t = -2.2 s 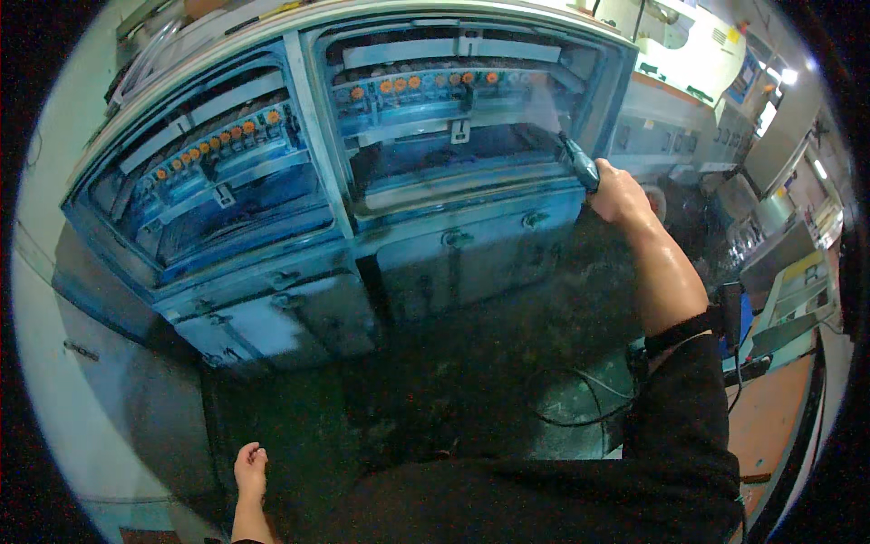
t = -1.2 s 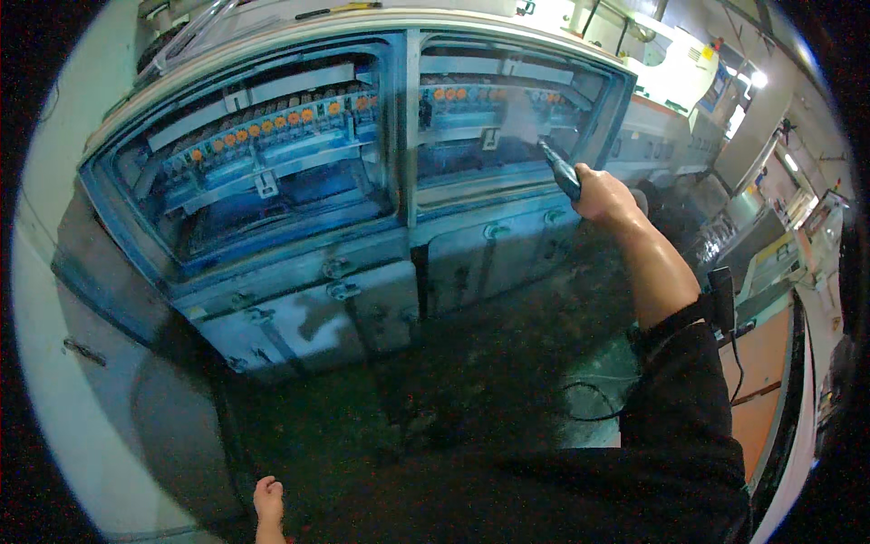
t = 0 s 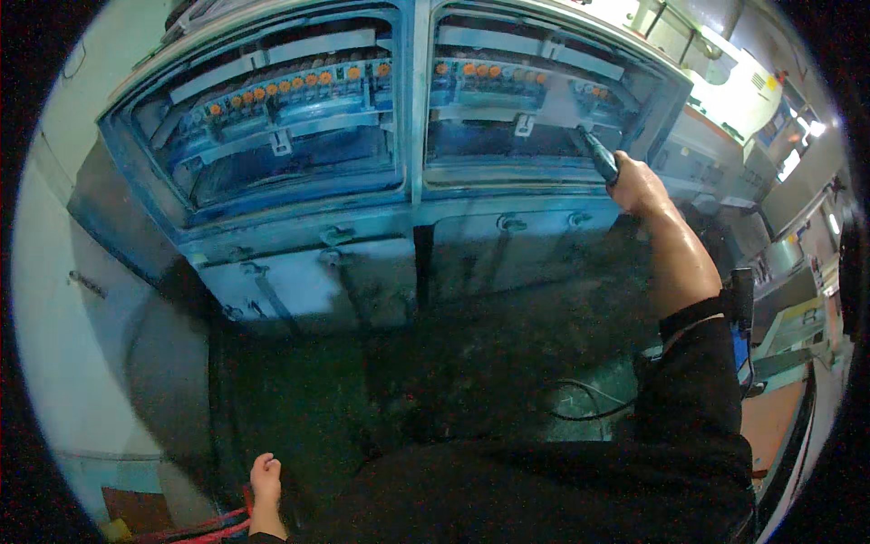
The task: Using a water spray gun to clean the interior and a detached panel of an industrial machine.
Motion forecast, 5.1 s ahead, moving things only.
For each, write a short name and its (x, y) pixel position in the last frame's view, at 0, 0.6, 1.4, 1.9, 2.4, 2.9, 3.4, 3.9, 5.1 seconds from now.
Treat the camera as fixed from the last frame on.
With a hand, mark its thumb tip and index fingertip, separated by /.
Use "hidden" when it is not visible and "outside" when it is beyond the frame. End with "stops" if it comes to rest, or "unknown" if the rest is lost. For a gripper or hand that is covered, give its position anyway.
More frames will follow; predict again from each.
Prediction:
teal water spray gun: (602, 158) (514, 144) (318, 154) (339, 141) (355, 124) (331, 112) (304, 111) (313, 112) (327, 84)
left hand: (276, 463)/(272, 457) (262, 438)/(257, 431) (202, 414)/(202, 409) (200, 463)/(198, 460) (186, 377)/(187, 374) (181, 348)/(181, 349) (163, 329)/(165, 329) (169, 327)/(172, 329) (163, 334)/(167, 334)
right hand: (618, 183)/(618, 165) (535, 170)/(537, 151) (329, 176)/(341, 154) (348, 158)/(357, 131) (357, 141)/(370, 123) (328, 126)/(348, 113) (295, 128)/(315, 115) (301, 128)/(324, 119) (313, 97)/(338, 95)

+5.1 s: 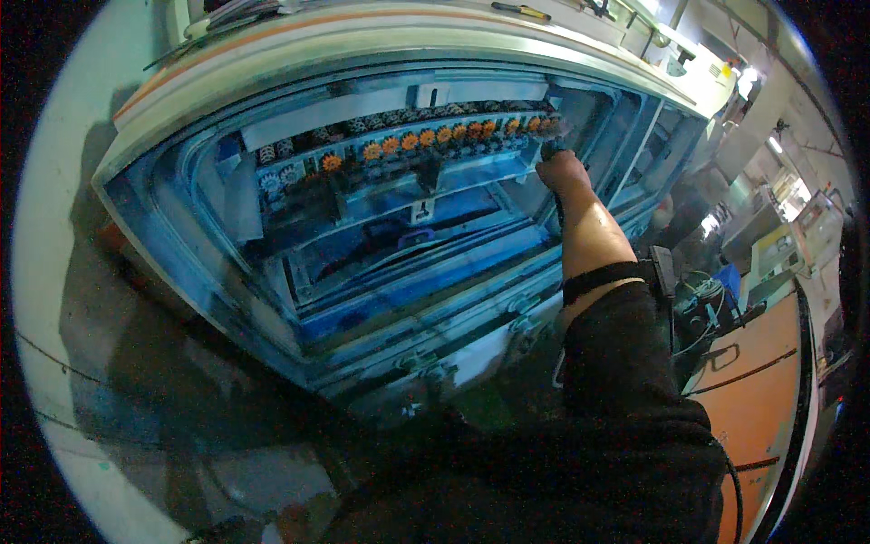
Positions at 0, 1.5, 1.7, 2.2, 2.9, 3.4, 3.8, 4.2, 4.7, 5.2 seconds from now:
teal water spray gun: (552, 150) (678, 342) (697, 332) (714, 327) (690, 361) (708, 316) (712, 315) (707, 298) (705, 302) (710, 319)
blue machine cover panel: (632, 188) (632, 188) (632, 188) (632, 188) (632, 188) (632, 188) (612, 171) (664, 166) (706, 195) (768, 213)
left hand: (294, 498)/(298, 494) (474, 458)/(463, 446) (499, 438)/(488, 426) (533, 374)/(523, 365) (605, 282)/(597, 276) (589, 202)/(582, 190) (568, 195)/(558, 185) (619, 182)/(608, 179) (677, 187)/(670, 182) (728, 212)/(719, 209)
right hand: (541, 164)/(558, 163) (684, 364)/(684, 343) (699, 356)/(703, 335) (709, 340)/(718, 328) (691, 375)/(696, 366) (707, 322)/(710, 318) (712, 317)/(715, 319) (708, 303)/(710, 303) (704, 305)/(704, 306) (711, 321)/(709, 321)

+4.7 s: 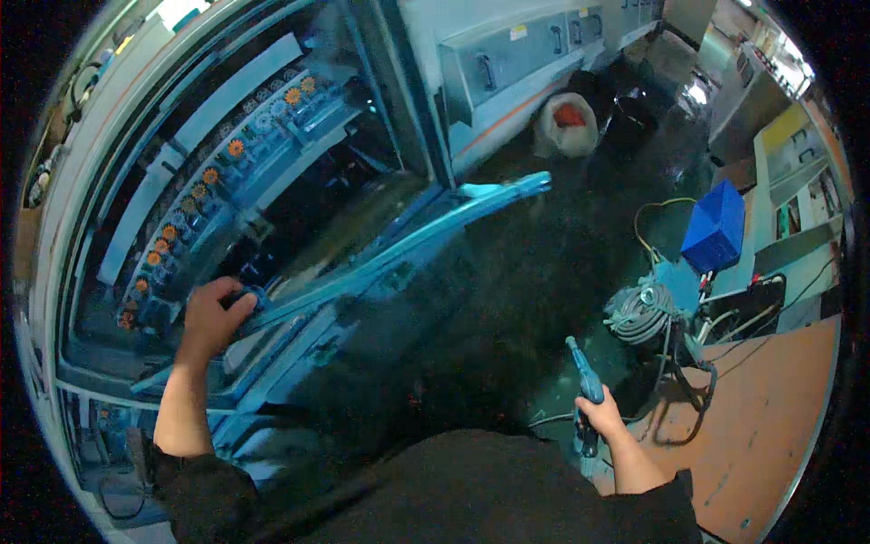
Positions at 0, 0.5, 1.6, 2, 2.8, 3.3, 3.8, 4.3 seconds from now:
teal water spray gun: (590, 385) (621, 396) (603, 410) (630, 397) (649, 332) (658, 291) (675, 214) (706, 202)
blue machine cover panel: (347, 265) (584, 293) (601, 172) (476, 178) (478, 164) (468, 181) (503, 150) (530, 151)
left hand: (252, 301)/(240, 295) (513, 264)/(475, 257) (639, 181)/(618, 172) (518, 235)/(513, 238) (527, 248)/(535, 236) (443, 177)/(443, 191) (510, 155)/(512, 170) (541, 153)/(546, 165)
right hand: (579, 401)/(590, 389) (612, 411)/(625, 393) (592, 432)/(609, 420) (625, 417)/(637, 407) (650, 353)/(654, 336) (659, 315)/(667, 295) (689, 245)/(680, 205) (731, 234)/(709, 187)

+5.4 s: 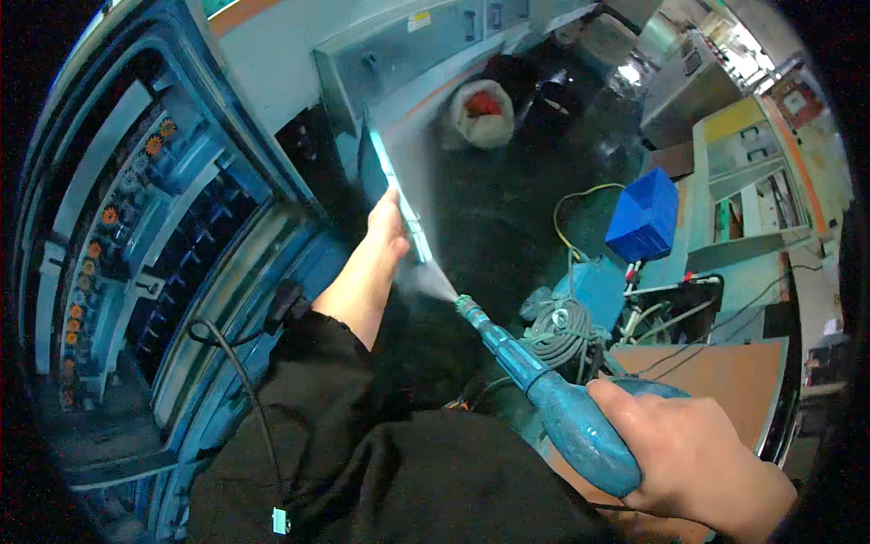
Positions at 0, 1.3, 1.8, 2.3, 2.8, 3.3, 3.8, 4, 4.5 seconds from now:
teal water spray gun: (571, 419) (549, 407) (539, 363) (539, 390) (545, 421) (548, 421) (564, 414) (569, 407) (574, 381)
blue machine cover panel: (387, 193) (400, 196) (403, 193) (401, 195) (395, 189) (407, 190) stops
left hand: (398, 179)/(415, 185) (383, 180)/(416, 198) (397, 184)/(405, 201) (385, 182)/(406, 195) (414, 184)/(390, 171) (458, 226)/(446, 223) (462, 206)/(446, 210) (457, 194)/(444, 198) (471, 197)/(456, 200)
right hand: (615, 480)/(606, 398) (586, 465)/(595, 379) (601, 417)/(594, 337) (592, 443)/(590, 361) (593, 449)/(578, 402) (588, 459)/(584, 407) (604, 443)/(596, 401) (608, 434)/(599, 390) (606, 415)/(601, 368)

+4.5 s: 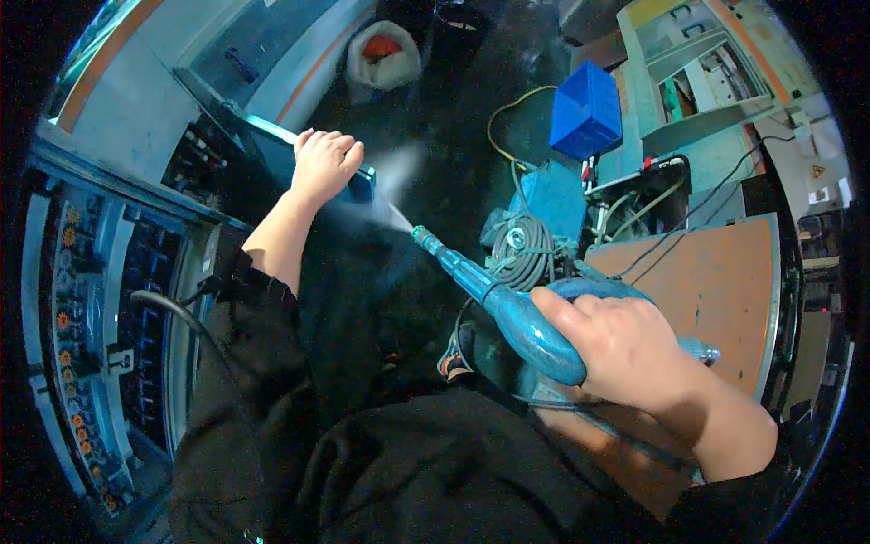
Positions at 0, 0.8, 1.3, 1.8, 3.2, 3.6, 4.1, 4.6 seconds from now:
teal water spray gun: (522, 322) (502, 289) (487, 289) (478, 305) (464, 307) (459, 305) (461, 296) (441, 287)
blue machine cover panel: (296, 163) (330, 156) (337, 160) (340, 160) (353, 149) (348, 133) (343, 132) (350, 128)
left hand: (359, 146)/(346, 156) (377, 123)/(362, 130) (380, 115)/(368, 124) (383, 113)/(374, 120) (375, 105)/(370, 94) (355, 94)/(354, 85) (361, 75)/(359, 79) (365, 64)/(357, 64)
right hand: (576, 353)/(551, 299) (541, 294)/(523, 265) (523, 293)/(507, 271) (507, 308)/(486, 283) (486, 312)/(472, 296) (490, 323)/(473, 295) (483, 335)/(479, 275) (476, 324)/(467, 264)

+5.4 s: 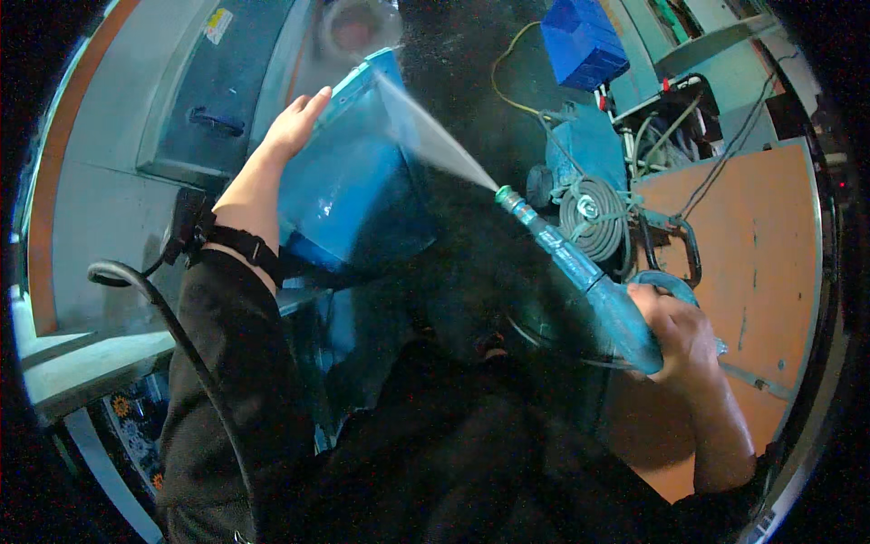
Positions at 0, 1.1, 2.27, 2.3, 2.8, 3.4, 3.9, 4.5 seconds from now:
teal water spray gun: (614, 309) (554, 318) (534, 302) (531, 300) (524, 292) (483, 286) (476, 295) (471, 292)
blue machine cover panel: (351, 177) (420, 180) (428, 175) (428, 176) (427, 180) (406, 191) (401, 185) (414, 189)
left hand: (325, 92)/(309, 103) (431, 134)/(431, 119) (443, 136)/(424, 119) (443, 137)/(425, 120) (437, 135)/(421, 120) (390, 145)/(396, 121) (380, 154)/(390, 132) (392, 159)/(402, 140)
right hand: (637, 335)/(631, 290) (595, 335)/(571, 294) (578, 320)/(557, 285) (573, 314)/(551, 279) (562, 296)/(534, 271) (521, 286)/(492, 269) (501, 298)/(478, 283) (499, 296)/(471, 278)

